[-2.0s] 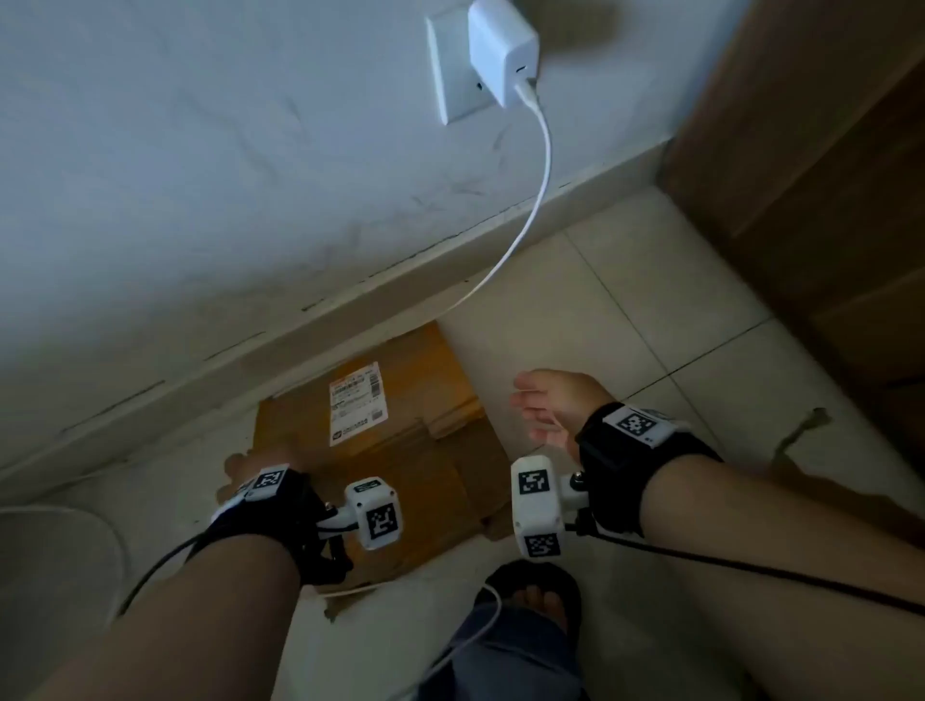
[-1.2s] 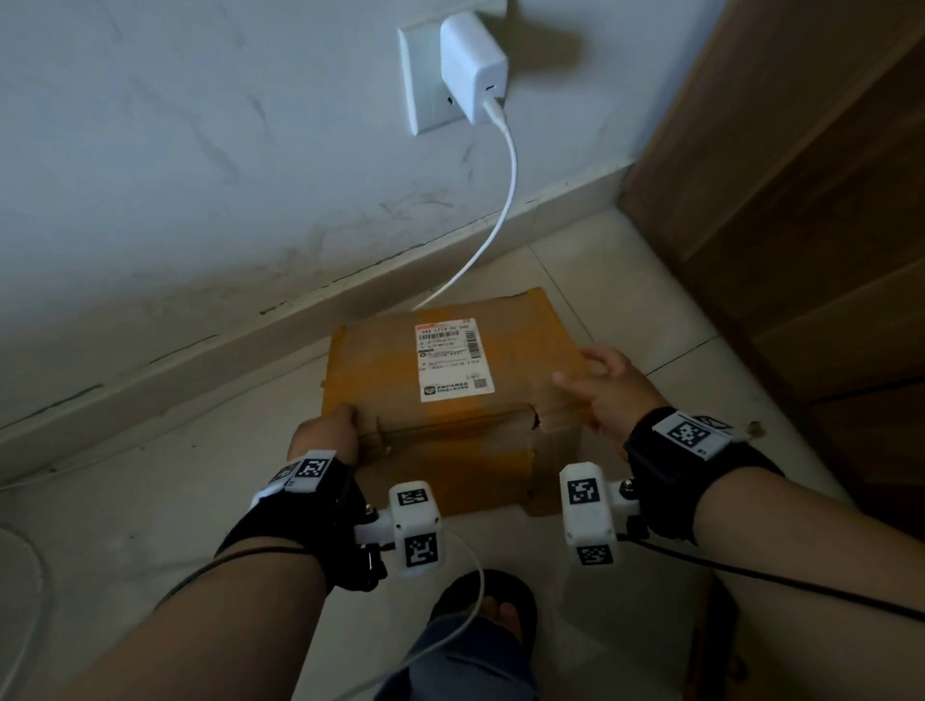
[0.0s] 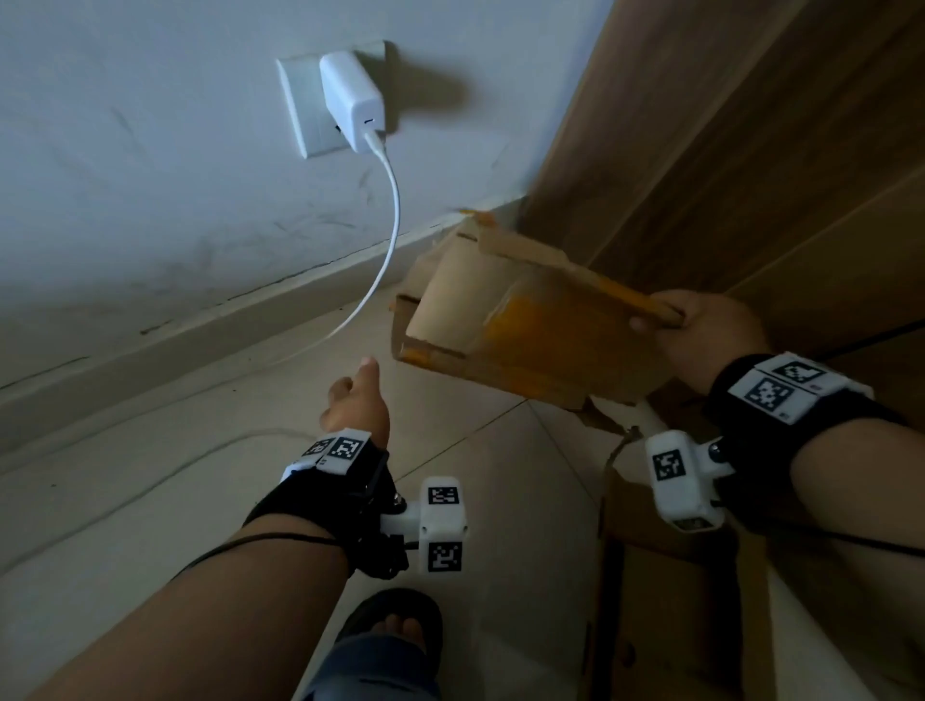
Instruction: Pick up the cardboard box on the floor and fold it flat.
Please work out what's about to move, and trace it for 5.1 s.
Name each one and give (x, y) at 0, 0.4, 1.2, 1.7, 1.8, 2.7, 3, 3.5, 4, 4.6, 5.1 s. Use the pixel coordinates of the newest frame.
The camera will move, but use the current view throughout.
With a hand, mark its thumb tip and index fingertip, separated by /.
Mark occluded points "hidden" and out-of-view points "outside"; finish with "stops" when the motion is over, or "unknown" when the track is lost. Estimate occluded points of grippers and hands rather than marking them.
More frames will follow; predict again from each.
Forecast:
cardboard box with orange tape: (528, 321) (550, 268) (555, 291) (533, 315) (531, 316) (493, 322) (490, 327) (504, 322) (528, 323) (515, 326) (504, 315)
left hand: (375, 367)/(347, 377) (526, 364)/(456, 339) (516, 336)/(485, 321) (503, 352)/(489, 346) (495, 347)/(482, 346) (463, 369)/(452, 356) (463, 364)/(451, 352) (475, 356)/(460, 348) (466, 361)/(450, 351) (472, 359)/(460, 356) (523, 308)/(496, 339)
right hand: (632, 316)/(628, 323) (658, 321)/(659, 312) (630, 340)/(623, 333) (591, 359)/(596, 342) (591, 352)/(606, 333) (615, 335)/(640, 345) (571, 395)/(583, 403) (560, 400)/(548, 413) (571, 378)/(577, 389) (568, 364)/(588, 377) (535, 401)/(535, 369)

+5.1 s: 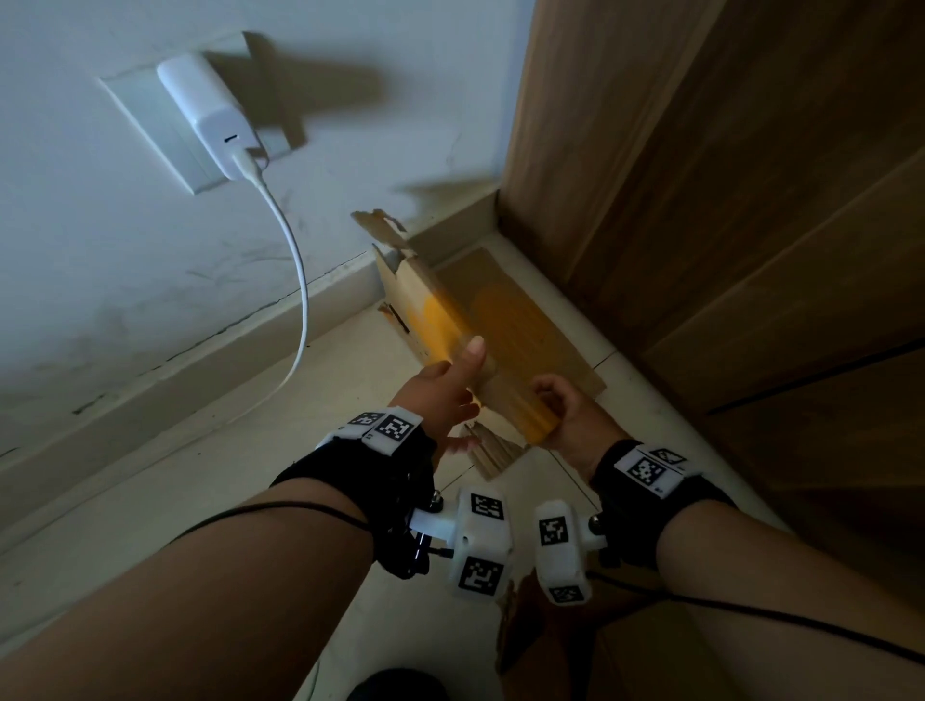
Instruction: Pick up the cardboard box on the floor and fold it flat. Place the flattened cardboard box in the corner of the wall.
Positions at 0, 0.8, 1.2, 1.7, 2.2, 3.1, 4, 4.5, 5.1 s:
cardboard box with orange tape: (474, 340) (477, 343) (483, 354) (502, 366) (483, 365) (439, 392) (447, 369) (499, 365) (504, 329)
left hand: (487, 334)/(471, 368) (457, 422)/(461, 379) (435, 441)/(433, 415) (449, 432)/(403, 413) (421, 439)/(356, 393) (410, 408)/(394, 402) (444, 394)/(398, 383) (464, 393)/(401, 390) (428, 394)/(412, 401)
right hand: (525, 436)/(522, 397) (578, 380)/(557, 414) (576, 389)/(549, 407) (590, 388)/(565, 411) (586, 363)/(536, 361) (566, 433)/(510, 389) (571, 389)/(538, 418) (567, 411)/(589, 407) (575, 388)/(579, 387)

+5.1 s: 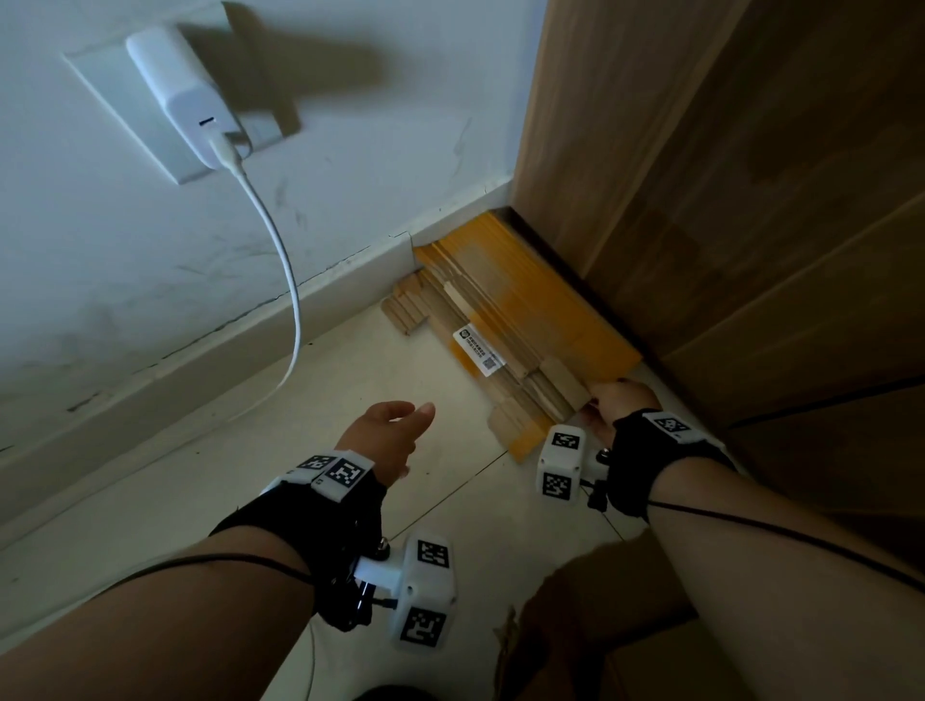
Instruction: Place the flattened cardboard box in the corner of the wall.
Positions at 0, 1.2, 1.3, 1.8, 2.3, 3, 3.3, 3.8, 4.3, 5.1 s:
plain brown cardboard box: (614, 636) outside outside outside (643, 689) (595, 659) (608, 667) (579, 663) (654, 690) (620, 677)
left hand: (430, 400)/(414, 405) (560, 511)/(534, 498) (567, 546)/(536, 523) (525, 629)/(526, 558) (488, 493)/(525, 495) (450, 453)/(482, 453) (456, 456)/(487, 463) (430, 458)/(464, 460) (504, 453)/(508, 434) (553, 478)/(481, 401)
right hand: (588, 394)/(592, 393) (743, 559)/(735, 572) (771, 588)/(766, 615) outside/(855, 692) (731, 675)/(789, 653) (726, 673)/(760, 645) (730, 684)/(743, 654) (707, 685)/(719, 674) (772, 637)/(753, 623) (712, 608)/(706, 583)

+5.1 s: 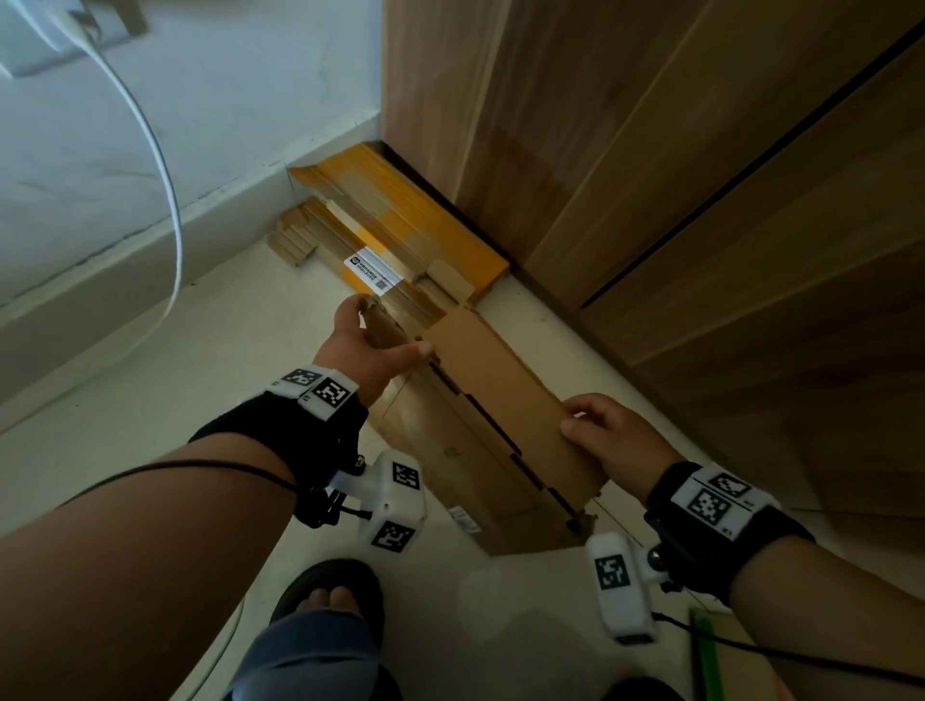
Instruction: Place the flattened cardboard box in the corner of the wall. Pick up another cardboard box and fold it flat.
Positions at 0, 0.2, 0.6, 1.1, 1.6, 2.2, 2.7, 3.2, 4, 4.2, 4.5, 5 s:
plain brown cardboard box: (484, 434) (484, 434) (482, 427) (477, 428) (459, 427) (438, 349) (406, 276) (382, 247) (404, 248) (405, 248) (393, 257) (393, 257)
left hand: (435, 340)/(371, 297) (434, 335)/(366, 301) (415, 355)/(357, 311) (410, 352)/(349, 311) (398, 343)/(334, 303) (357, 332)/(284, 301) (342, 350)/(341, 340) (343, 304)/(333, 300) (356, 319)/(344, 306) (355, 321)/(345, 308) (361, 317)/(352, 302) (468, 300)/(460, 280)
right hand: (558, 417)/(556, 406) (542, 431)/(550, 403) (537, 415)/(545, 389) (529, 414)/(537, 396) (506, 424)/(524, 407) (501, 370)/(512, 319) (470, 268)/(471, 253) (425, 309)/(425, 307) (458, 272)/(475, 301) (459, 275)/(473, 293) (471, 288)/(483, 308) (590, 342)/(589, 358)

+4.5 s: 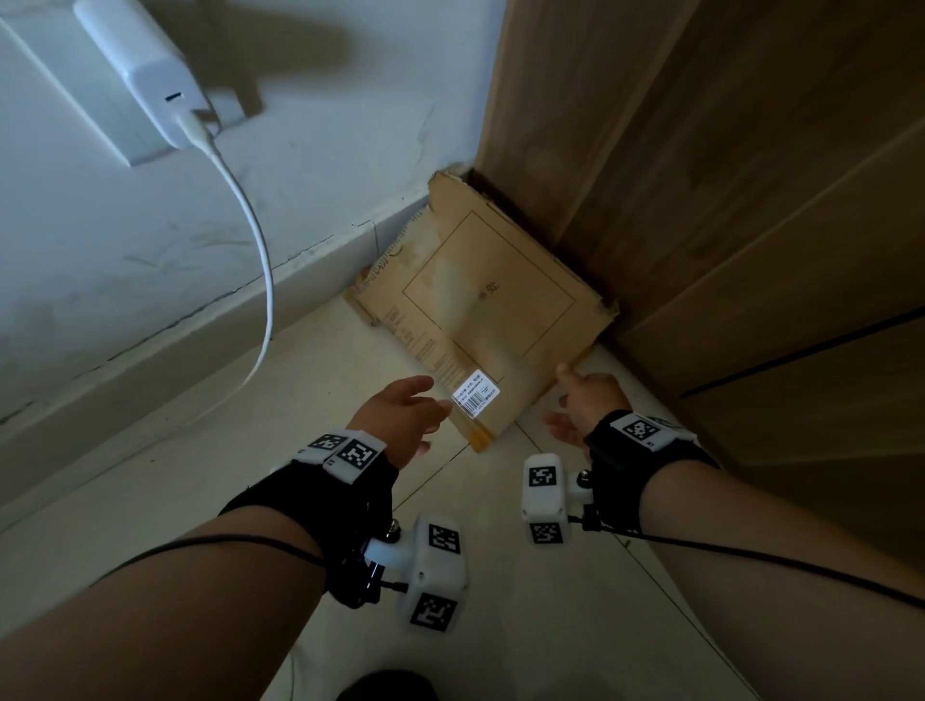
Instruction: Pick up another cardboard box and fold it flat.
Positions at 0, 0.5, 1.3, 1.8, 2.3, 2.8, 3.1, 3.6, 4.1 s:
cardboard box with red logo and green tape: outside outside outside outside outside outside outside outside (879, 595)
left hand: (446, 403)/(434, 379) (578, 409)/(565, 376) outside outside outside/(903, 692) outside/(876, 668) outside outside unknown
right hand: (562, 364)/(570, 382) (710, 450)/(700, 461) outside unknown

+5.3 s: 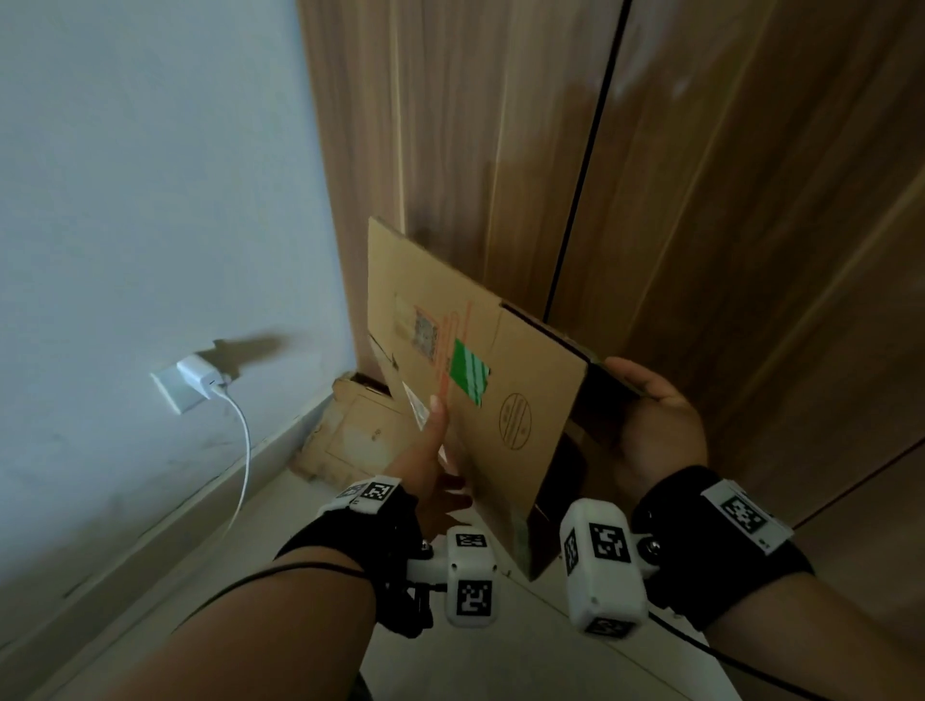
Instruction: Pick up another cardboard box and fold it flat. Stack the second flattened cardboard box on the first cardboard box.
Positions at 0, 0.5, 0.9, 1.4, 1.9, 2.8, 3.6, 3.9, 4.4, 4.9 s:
cardboard box with red logo and green tape: (477, 397) (476, 424) (466, 417) (477, 434) (475, 415) (385, 374) (364, 416) (373, 419) (373, 435) (372, 437)
left hand: (447, 386)/(442, 436) (404, 363)/(467, 384) (434, 375)/(501, 394) (438, 407)/(443, 443) (365, 379)/(406, 426) (372, 401)/(386, 391) (337, 472)/(343, 450) (357, 471)/(340, 464) (366, 482)/(340, 475) (360, 474)/(339, 464)
right hand: (597, 400)/(603, 362) (535, 431)/(514, 402) (486, 471)/(482, 416) (574, 405)/(566, 381) (585, 410)/(570, 386) (489, 417)/(482, 431) (427, 466)/(436, 446) (427, 461)/(451, 452) (423, 486)/(441, 474) (428, 472)/(464, 464)

